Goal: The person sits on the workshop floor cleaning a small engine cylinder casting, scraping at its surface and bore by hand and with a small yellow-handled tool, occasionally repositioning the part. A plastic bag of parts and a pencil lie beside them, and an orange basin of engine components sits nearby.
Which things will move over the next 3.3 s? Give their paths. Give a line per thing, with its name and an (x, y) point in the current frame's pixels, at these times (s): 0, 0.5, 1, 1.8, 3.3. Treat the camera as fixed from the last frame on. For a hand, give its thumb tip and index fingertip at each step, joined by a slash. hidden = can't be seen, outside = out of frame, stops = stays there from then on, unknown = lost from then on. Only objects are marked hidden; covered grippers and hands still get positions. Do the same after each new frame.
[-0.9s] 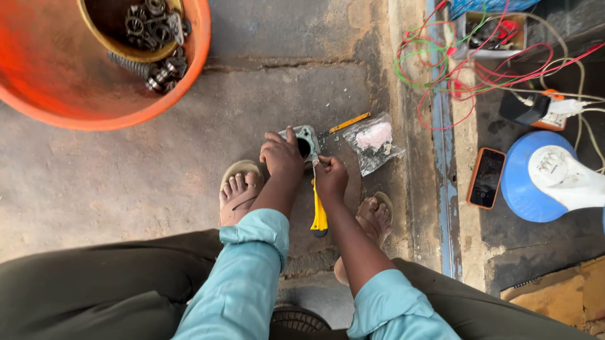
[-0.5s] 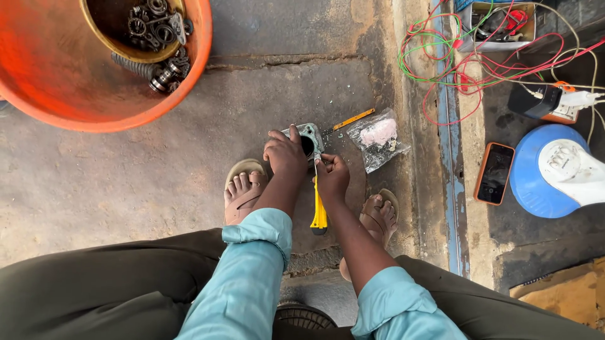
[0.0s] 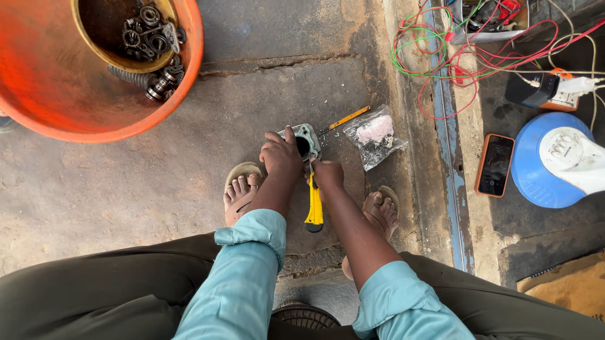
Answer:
yellow utility knife: (314, 201) (317, 201) (349, 178) hidden (360, 190)
right hand: (311, 158)/(308, 168) (311, 155)/(311, 167) (341, 128)/(337, 139) (318, 158)/(323, 171) (323, 147)/(332, 159)

